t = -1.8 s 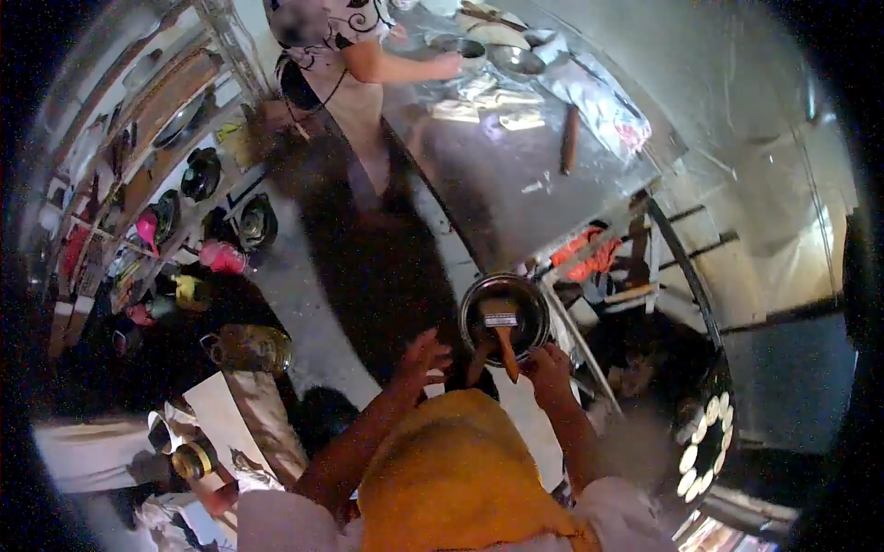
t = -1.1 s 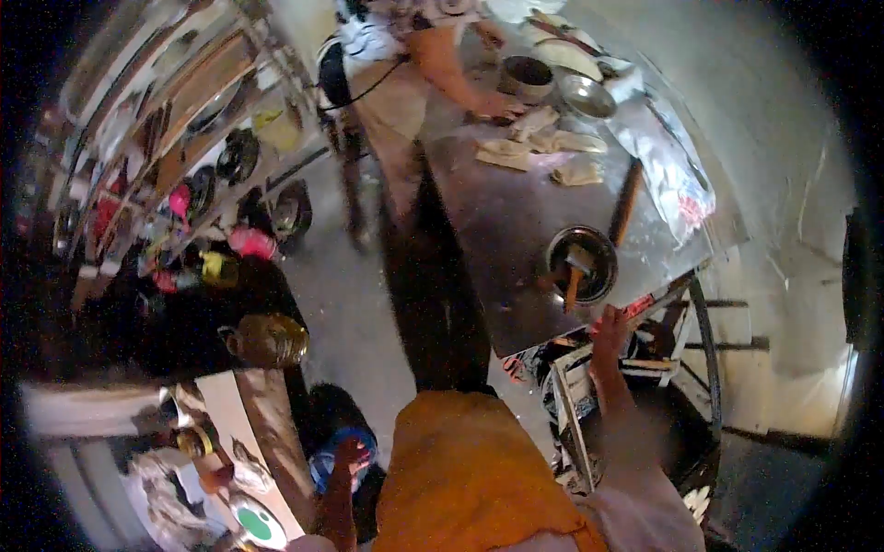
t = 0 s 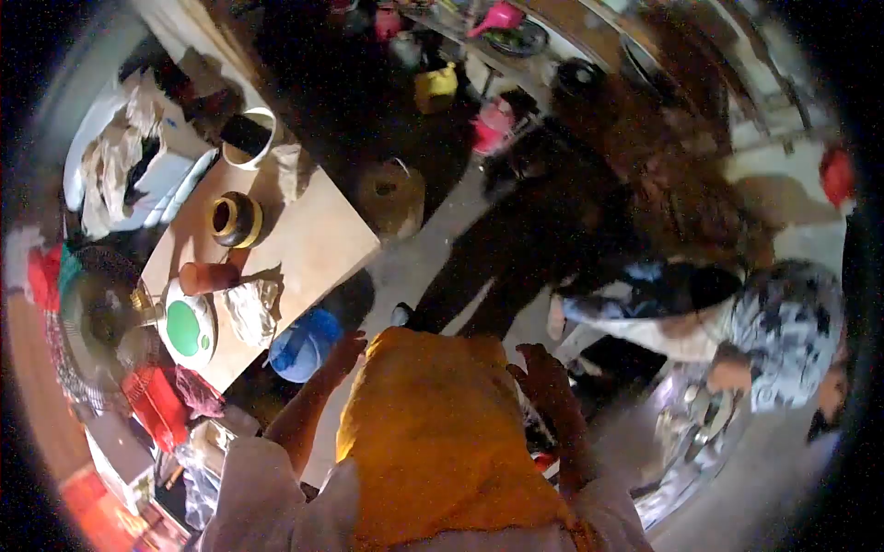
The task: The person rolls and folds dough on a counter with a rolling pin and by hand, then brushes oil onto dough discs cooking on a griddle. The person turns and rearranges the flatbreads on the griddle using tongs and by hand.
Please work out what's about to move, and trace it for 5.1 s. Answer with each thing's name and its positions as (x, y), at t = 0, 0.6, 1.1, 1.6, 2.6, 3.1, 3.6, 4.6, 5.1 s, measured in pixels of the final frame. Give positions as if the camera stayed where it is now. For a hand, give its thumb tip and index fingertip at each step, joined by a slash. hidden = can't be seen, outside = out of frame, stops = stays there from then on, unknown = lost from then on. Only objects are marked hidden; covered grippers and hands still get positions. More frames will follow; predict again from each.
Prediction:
large clear plastic oil jug: (391, 199) (391, 199) (391, 199) (400, 200) (457, 282) (437, 386) (533, 410) (582, 397) (590, 399)
left hand: (362, 347)/(363, 337) (410, 359)/(412, 359) (512, 347)/(513, 347) (583, 251)/(583, 252) (546, 311)/(538, 300) (563, 398)/(534, 390) (609, 390)/(583, 392) (655, 407)/(634, 399) (670, 414)/(649, 405)
right hand: (512, 368)/(522, 349) (487, 170)/(483, 157) (422, 185)/(402, 185) (412, 182)/(405, 172) (502, 305)/(497, 290) outside outside (648, 532)/(654, 533) (651, 529)/(653, 532)

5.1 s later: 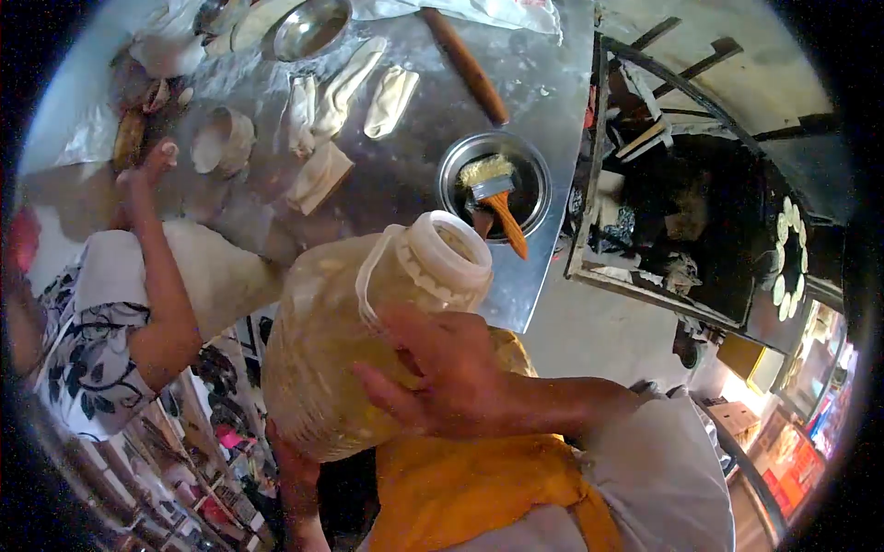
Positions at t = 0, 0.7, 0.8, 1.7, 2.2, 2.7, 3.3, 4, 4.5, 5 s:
large clear plastic oil jug: (362, 338) (370, 328) (372, 328) (377, 332) (379, 334) (377, 330) (378, 329) (356, 364) (332, 434) (347, 447)
left hand: (269, 420)/(290, 399) (260, 414)/(282, 399) (260, 415)/(282, 399) (272, 421)/(290, 409) (276, 429)/(294, 419) (281, 425)/(297, 418) (288, 427)/(302, 422) (339, 407)/(348, 405) (357, 435)/(363, 434) (550, 458)/(554, 453)
right hand: (366, 372)/(373, 326) (403, 330)/(413, 284) (406, 329)/(414, 283) (414, 314)/(422, 269) (418, 313)/(426, 266) (415, 311)/(426, 263) (412, 318)/(423, 269) (314, 451)/(309, 427) (289, 479)/(289, 467) (356, 448)/(352, 442)

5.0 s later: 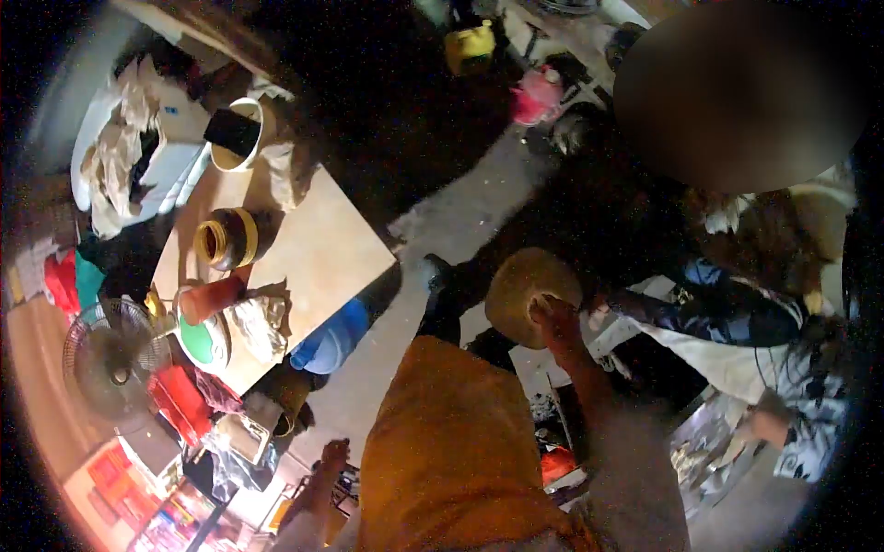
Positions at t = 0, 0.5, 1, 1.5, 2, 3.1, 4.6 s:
round steel oil bowl: (605, 523) (605, 523) (605, 523) (605, 523) (605, 523) (605, 523) outside
wide brush with orange handle: (599, 522) (599, 522) (599, 522) (599, 522) (599, 522) (599, 522) outside
large clear plastic oil jug: (532, 295) (402, 187) (373, 158) hidden hidden hidden hidden
left hand: (347, 439)/(351, 440) (357, 429)/(365, 431) (456, 452)/(464, 449) (540, 410)/(543, 409) (491, 462)/(491, 456) (586, 510)/(586, 499) outside
right hand: (528, 319)/(531, 303) (419, 200)/(430, 201) (363, 150)/(369, 145) (472, 208)/(475, 208) (412, 314)/(414, 311) (354, 468)/(355, 463) outside

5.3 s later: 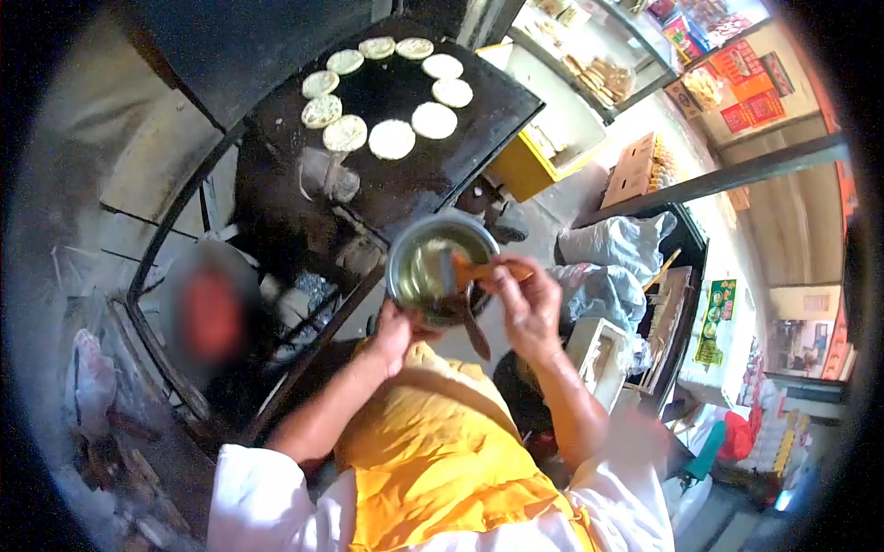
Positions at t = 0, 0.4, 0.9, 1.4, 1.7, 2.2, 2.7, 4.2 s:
round steel oil bowl: (442, 268) (405, 190) (378, 176) (359, 166) (364, 142) (361, 142) (347, 153) (288, 222)
wide brush with orange handle: (467, 272) (467, 174) (439, 129) (447, 108) (461, 102) (470, 60) (477, 87) (343, 69)
left hand: (421, 304)/(425, 289) (394, 235)/(386, 227) (384, 221)/(386, 217) (373, 212)/(355, 208) (370, 187)/(355, 186) (362, 188)/(360, 189) (348, 201)/(345, 202) (293, 269)/(300, 268)
right hand: (498, 274)/(496, 261) (518, 166)/(507, 163) (474, 106)/(463, 110) (475, 90)/(468, 93) (490, 85)/(483, 88) (503, 54)/(495, 55) (508, 79)/(502, 83) (371, 54)/(366, 55)

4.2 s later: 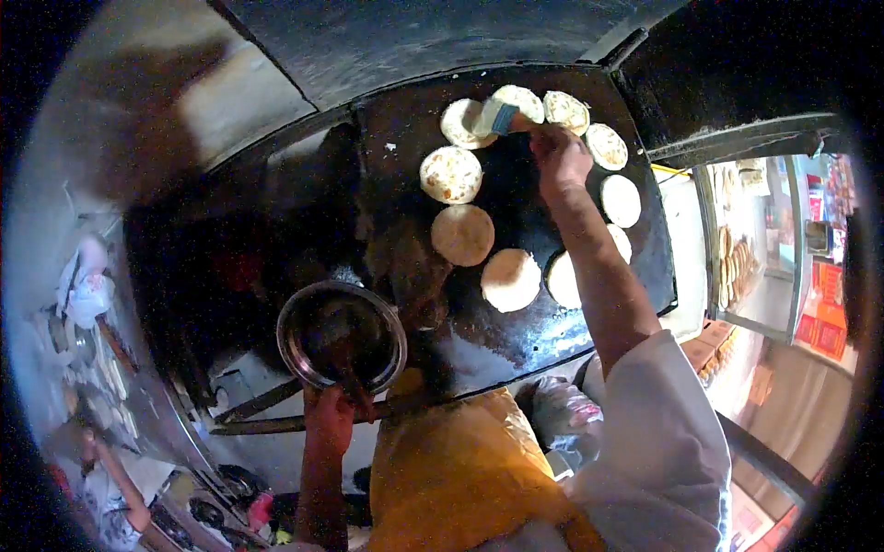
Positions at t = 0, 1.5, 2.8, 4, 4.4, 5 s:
round steel oil bowl: (341, 341) (433, 331) (341, 333) (311, 478) (214, 464) (123, 346)
wide brush with orange handle: (511, 120) (662, 217) (462, 172) (311, 523) (220, 470) (126, 351)
left hand: (327, 384)/(336, 370) (416, 386)/(415, 379) (340, 384)/(340, 368) (318, 492)/(322, 476) (231, 479)/(234, 472) (136, 366)/(137, 360)
right hand: (559, 130)/(551, 125) (650, 258)/(659, 237) (485, 235)/(477, 215) (365, 528)/(346, 534) (312, 522)/(295, 510) (299, 500)/(304, 490)

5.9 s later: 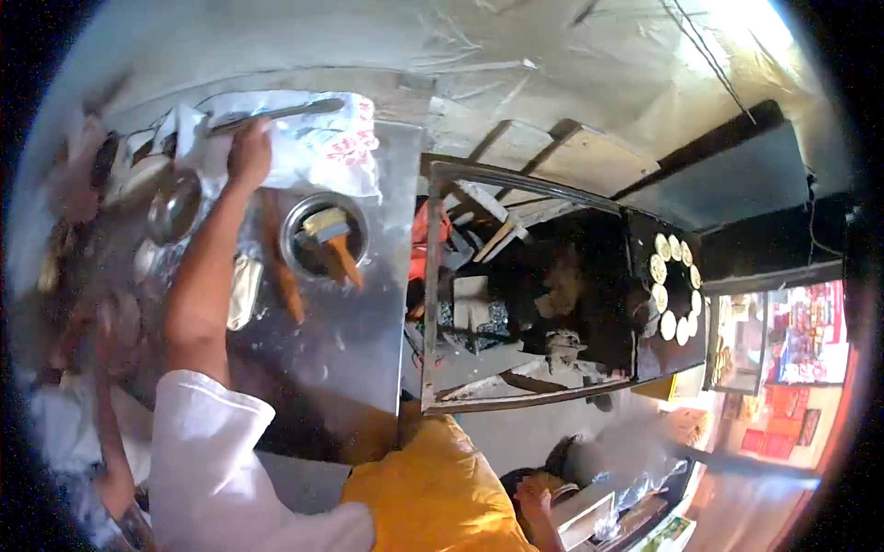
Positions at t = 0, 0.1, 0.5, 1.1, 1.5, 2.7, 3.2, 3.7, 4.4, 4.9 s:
long metal tongs: (276, 115) (278, 113) (277, 130) (520, 345) (636, 458) (689, 369) (691, 370) (697, 378) (652, 431) (550, 500)
left hand: (264, 136)/(265, 121) (266, 135)/(267, 113) (265, 136)/(265, 112) (545, 300)/(533, 327) (653, 444)/(649, 463) (689, 279)/(684, 274) (694, 271)/(696, 264) (702, 301)/(713, 289) (668, 423)/(662, 422) (624, 418)/(617, 418)
right hand: (521, 489)/(522, 484) (529, 490)/(525, 487) (500, 499)/(507, 498) (548, 452)/(564, 428) (613, 496)/(606, 495) (683, 398)/(681, 397) (686, 393)/(684, 391) (685, 404)/(690, 400) (638, 460)/(637, 459) (532, 517)/(527, 520)

